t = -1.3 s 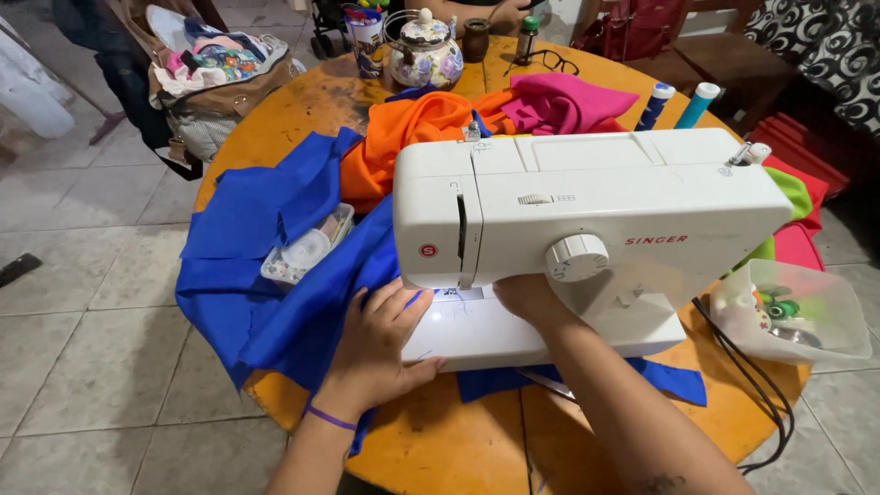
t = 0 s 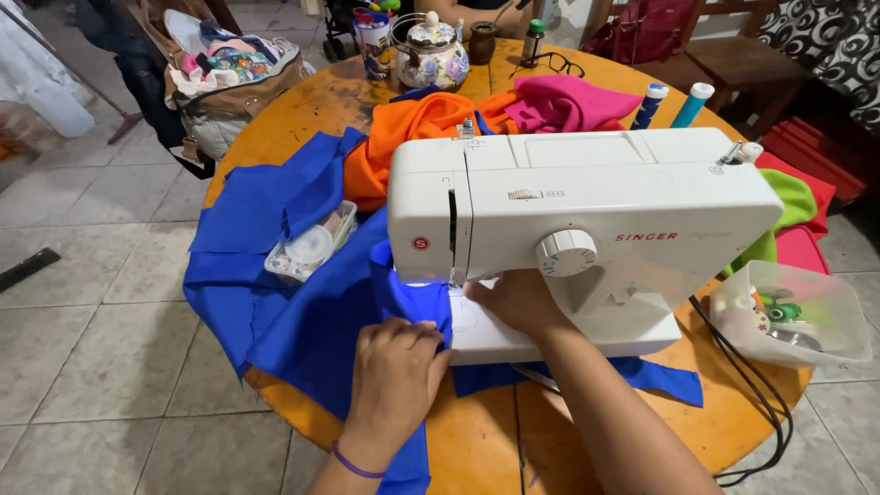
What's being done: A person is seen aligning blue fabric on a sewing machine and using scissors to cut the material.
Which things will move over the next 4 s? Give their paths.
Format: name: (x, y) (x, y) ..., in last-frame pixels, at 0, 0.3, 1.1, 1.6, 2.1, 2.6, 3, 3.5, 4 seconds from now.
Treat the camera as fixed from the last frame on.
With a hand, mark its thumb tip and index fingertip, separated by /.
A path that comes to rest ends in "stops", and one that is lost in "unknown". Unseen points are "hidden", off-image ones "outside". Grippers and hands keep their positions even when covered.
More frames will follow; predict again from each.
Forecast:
large blue fabric piece: (334, 319) (331, 324) (329, 317) (330, 346) (340, 363) (337, 365) (337, 359) (332, 354) (329, 355)
metal scissors: (553, 386) (553, 386) (553, 386) (553, 386) (585, 399) (576, 414) (576, 404) (495, 442) (477, 433)
left hand: (450, 354)/(441, 343) (458, 315)/(432, 292) (424, 331)/(437, 320) (421, 442)/(427, 437) (429, 480)/(425, 479) (417, 460)/(445, 429) (440, 446)/(444, 411) (439, 447)/(448, 401) (434, 448)/(445, 402)
right hand: (465, 284)/(475, 280) (460, 297)/(470, 296) (473, 310)/(474, 305) (500, 447)/(505, 451) (652, 443)/(621, 415) (615, 430)/(616, 421) (623, 433)/(609, 414) outside/(512, 474) (521, 465)/(503, 465)

